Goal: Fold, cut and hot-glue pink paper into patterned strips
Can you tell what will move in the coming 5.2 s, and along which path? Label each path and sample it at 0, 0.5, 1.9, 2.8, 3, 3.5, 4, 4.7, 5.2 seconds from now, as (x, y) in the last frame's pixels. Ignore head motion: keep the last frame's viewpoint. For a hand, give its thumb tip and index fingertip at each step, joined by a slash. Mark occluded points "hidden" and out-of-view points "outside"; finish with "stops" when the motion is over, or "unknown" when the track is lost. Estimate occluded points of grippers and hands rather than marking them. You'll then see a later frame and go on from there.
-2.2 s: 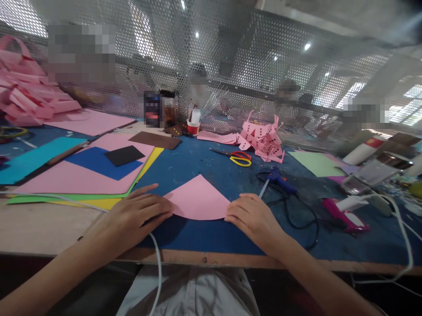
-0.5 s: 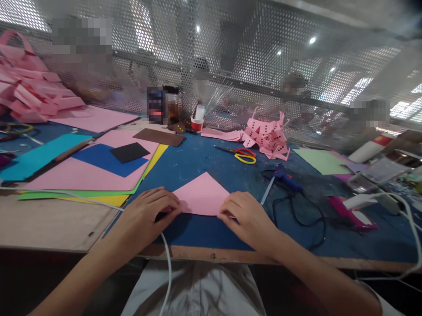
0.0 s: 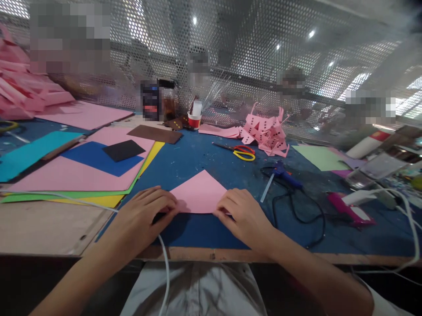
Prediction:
left hand: (179, 210)/(176, 211) (180, 211)/(179, 211) (198, 210)/(193, 211) (202, 211)/(200, 208) stops

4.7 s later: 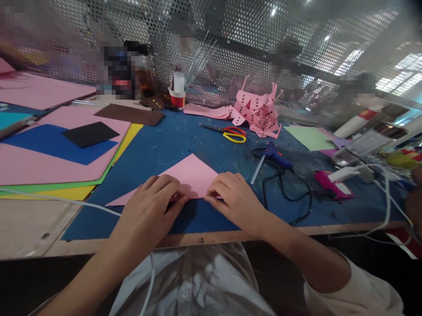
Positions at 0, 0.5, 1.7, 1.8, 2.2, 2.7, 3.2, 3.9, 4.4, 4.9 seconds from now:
left hand: (186, 195)/(183, 198) (187, 194)/(184, 197) (187, 195)/(183, 197) (187, 195)/(183, 196) (187, 195)/(183, 197) (188, 195)/(183, 197) (188, 194)/(184, 197) (187, 194)/(183, 198) (173, 196)/(174, 196) (172, 198)/(171, 197)
right hand: (205, 198)/(210, 197) (219, 196)/(222, 196) (236, 194)/(239, 197) (237, 194)/(240, 197) (239, 194)/(241, 196) (240, 194)/(242, 197) (220, 199)/(222, 197) (208, 196)/(213, 196) (212, 195)/(215, 196) (214, 196)/(217, 197)

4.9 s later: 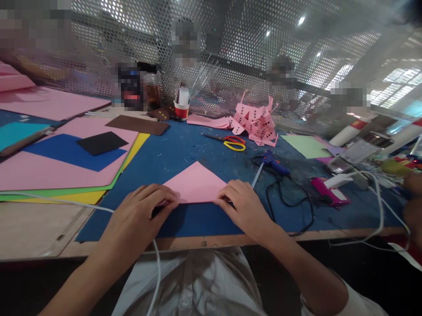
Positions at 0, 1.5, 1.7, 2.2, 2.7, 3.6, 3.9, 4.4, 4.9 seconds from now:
left hand: (178, 202)/(176, 202) (160, 202)/(157, 203) (160, 203)/(155, 204) (163, 203)/(159, 203) (193, 205)/(195, 202) (200, 197)/(201, 202) stops
right hand: (216, 201)/(219, 202) (217, 200)/(220, 201) (217, 200)/(220, 201) (217, 200)/(219, 202) (217, 200)/(220, 203) (205, 202)/(209, 202) stops

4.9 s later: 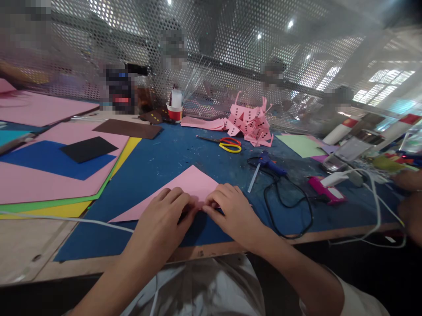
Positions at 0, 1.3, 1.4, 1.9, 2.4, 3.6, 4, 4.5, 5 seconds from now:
left hand: (194, 206)/(194, 209) (193, 205)/(194, 208) (193, 206)/(193, 209) (194, 205)/(193, 209) (194, 205)/(193, 208) (193, 205)/(194, 208) (183, 207)/(186, 207) (178, 207)/(181, 208) (160, 210)/(159, 210)
right hand: (203, 208)/(208, 207) (221, 205)/(224, 207) (223, 204)/(226, 207) (231, 204)/(232, 206) (236, 203)/(237, 205) (207, 207)/(210, 206) (215, 206)/(217, 207) (195, 209)/(198, 208) (197, 207)/(200, 208)

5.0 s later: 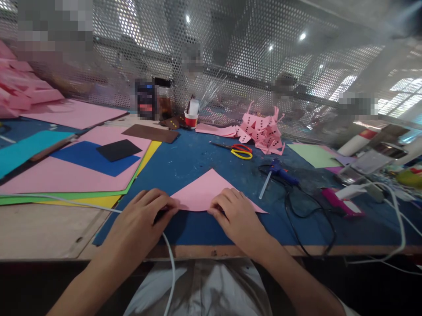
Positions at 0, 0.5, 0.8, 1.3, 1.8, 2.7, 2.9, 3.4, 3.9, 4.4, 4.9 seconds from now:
left hand: (179, 208)/(177, 208) (176, 207)/(174, 208) (175, 206)/(172, 208) (167, 207)/(162, 209) (167, 206)/(161, 208) (165, 205)/(163, 205) (181, 208)/(182, 207) (188, 205)/(188, 208) stops
right hand: (211, 208)/(213, 210) (200, 213)/(204, 211) (201, 211)/(204, 210) (200, 210)/(203, 209) (199, 208)/(202, 209) (199, 209)/(203, 209) (198, 209)/(203, 209) (197, 207)/(204, 207) (210, 209)/(214, 208) (234, 207)/(237, 209) (245, 207)/(247, 210)

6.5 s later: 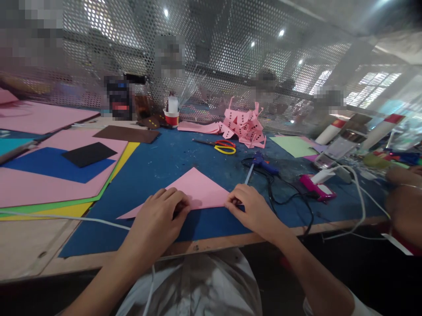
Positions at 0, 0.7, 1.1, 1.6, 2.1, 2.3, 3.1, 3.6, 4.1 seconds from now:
left hand: (187, 205)/(187, 207) (188, 206)/(194, 208) (188, 219)/(194, 211) (197, 230)/(196, 214) (200, 232)/(203, 209) (201, 232)/(205, 209) (205, 230)/(206, 210) (208, 231)/(210, 210) (207, 228)/(213, 209)
right hand: (227, 203)/(230, 206) (227, 204)/(230, 205) (227, 204)/(230, 204) (228, 203)/(231, 205) (229, 203)/(231, 205) (230, 203)/(231, 205) (234, 201)/(234, 204) (235, 203)/(234, 205) (238, 204)/(233, 203)

